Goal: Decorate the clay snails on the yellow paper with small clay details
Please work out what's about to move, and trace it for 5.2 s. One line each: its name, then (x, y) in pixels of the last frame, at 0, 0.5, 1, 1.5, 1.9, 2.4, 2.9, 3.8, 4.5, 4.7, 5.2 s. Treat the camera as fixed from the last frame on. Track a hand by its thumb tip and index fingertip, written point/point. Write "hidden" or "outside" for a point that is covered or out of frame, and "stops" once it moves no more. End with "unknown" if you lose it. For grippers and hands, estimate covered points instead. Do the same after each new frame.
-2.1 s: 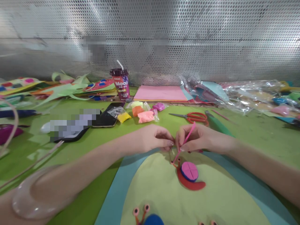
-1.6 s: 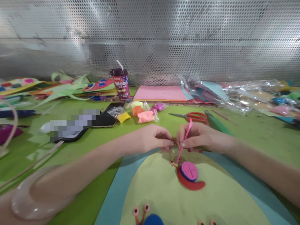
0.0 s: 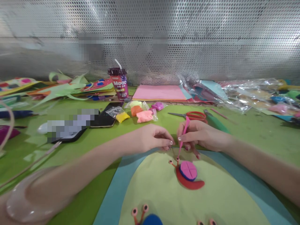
pink plastic sculpting tool: (184, 136) (184, 135) (184, 136) (184, 136) (184, 136) (188, 134) (187, 136) (185, 134) (183, 132) (183, 131) (183, 129)
blue and yellow paper with clay snails: (191, 199) (191, 199) (191, 199) (191, 199) (191, 199) (191, 199) (191, 199) (188, 204) (185, 206) stops
left hand: (173, 143)/(173, 145) (174, 143)/(173, 145) (173, 143)/(173, 145) (175, 143)/(173, 145) (175, 143)/(173, 145) (178, 140)/(176, 144) (188, 157)/(190, 162) (191, 165)/(193, 170) (191, 167)/(193, 173) (189, 162)/(191, 169) (183, 148)/(180, 152)
right hand: (180, 140)/(182, 139) (180, 140)/(182, 138) (181, 140)/(183, 138) (181, 140)/(183, 139) (181, 140)/(183, 138) (180, 129)/(186, 135) (179, 130)/(184, 136) (177, 125)/(181, 132) (176, 124)/(180, 131) (176, 124)/(180, 130) (175, 121)/(180, 130)

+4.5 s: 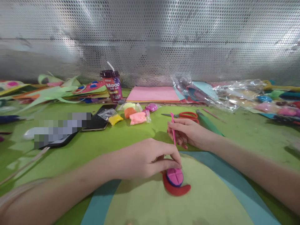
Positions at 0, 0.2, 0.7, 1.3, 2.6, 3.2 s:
pink plastic sculpting tool: (174, 133) (173, 131) (174, 130) (176, 127) (175, 142) (178, 123)
blue and yellow paper with clay snails: (176, 205) (176, 206) (175, 205) (172, 198) stops
left hand: (179, 166)/(181, 171) (177, 162)/(180, 168) (172, 148)/(170, 152) (165, 144)/(161, 145) (163, 131)/(160, 138) (163, 124)/(161, 130)
right hand: (166, 125)/(170, 132) (166, 124)/(171, 131) (165, 122)/(171, 130) (170, 119)/(174, 131) (172, 134)/(166, 139) (171, 130)/(170, 130)

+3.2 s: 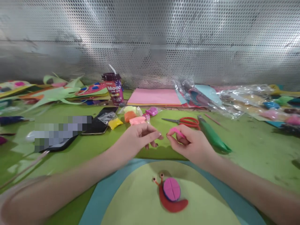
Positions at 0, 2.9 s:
pink plastic sculpting tool: (177, 132) (196, 171)
left hand: (162, 133)/(160, 138) (159, 207)/(172, 202)
right hand: (170, 139)/(169, 138) (187, 177)/(202, 191)

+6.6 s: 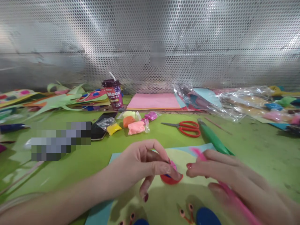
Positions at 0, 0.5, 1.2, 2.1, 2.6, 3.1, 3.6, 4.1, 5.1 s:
pink plastic sculpting tool: (226, 188) (206, 185) (186, 183) (214, 193) (205, 148) (195, 143) (195, 143) (201, 167) (201, 170)
left hand: (172, 166)/(165, 164) (176, 184)/(166, 173) (177, 180)/(167, 171) (173, 164)/(172, 164) (163, 141)/(164, 144) (159, 141)/(159, 149) (159, 138)/(156, 148) (162, 143)/(163, 153) (167, 154)/(171, 153)

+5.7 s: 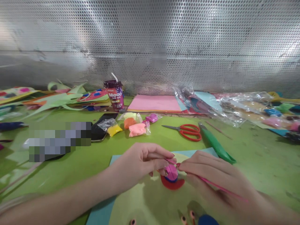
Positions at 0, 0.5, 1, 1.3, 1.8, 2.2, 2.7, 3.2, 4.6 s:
pink plastic sculpting tool: (207, 181) (211, 186) (218, 199) (213, 191) (216, 176) (213, 166) (197, 161) hidden hidden
red-handled scissors: (185, 131) (185, 131) (185, 131) (185, 131) (185, 131) (185, 131) (185, 131) (185, 131) (181, 115)
green glue tube: (215, 144) (215, 144) (215, 144) (215, 144) (215, 144) (215, 144) (215, 144) hidden (210, 123)
left hand: (171, 161)/(173, 159) (171, 163)/(173, 159) (169, 164)/(173, 160) (169, 162)/(173, 157) (167, 161)/(174, 149) (166, 158)/(173, 141) (159, 152)/(169, 150) (158, 151)/(156, 126) (158, 156)/(163, 148)
right hand: (194, 175)/(179, 173) (195, 178)/(178, 174) (190, 181)/(177, 176) (193, 175)/(178, 171) (200, 166)/(184, 156) (201, 158)/(185, 149) (183, 153)/(177, 150) (193, 133)/(188, 136) (196, 135)/(180, 124)

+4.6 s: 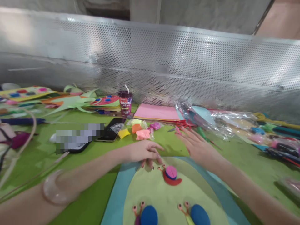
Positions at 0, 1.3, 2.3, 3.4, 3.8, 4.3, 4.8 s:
right hand: (191, 142)/(179, 132) (194, 155)/(178, 147) (191, 145)/(191, 142) (185, 134)/(191, 149) (182, 136)/(187, 149) (184, 136)/(188, 150) (183, 138)/(188, 151)

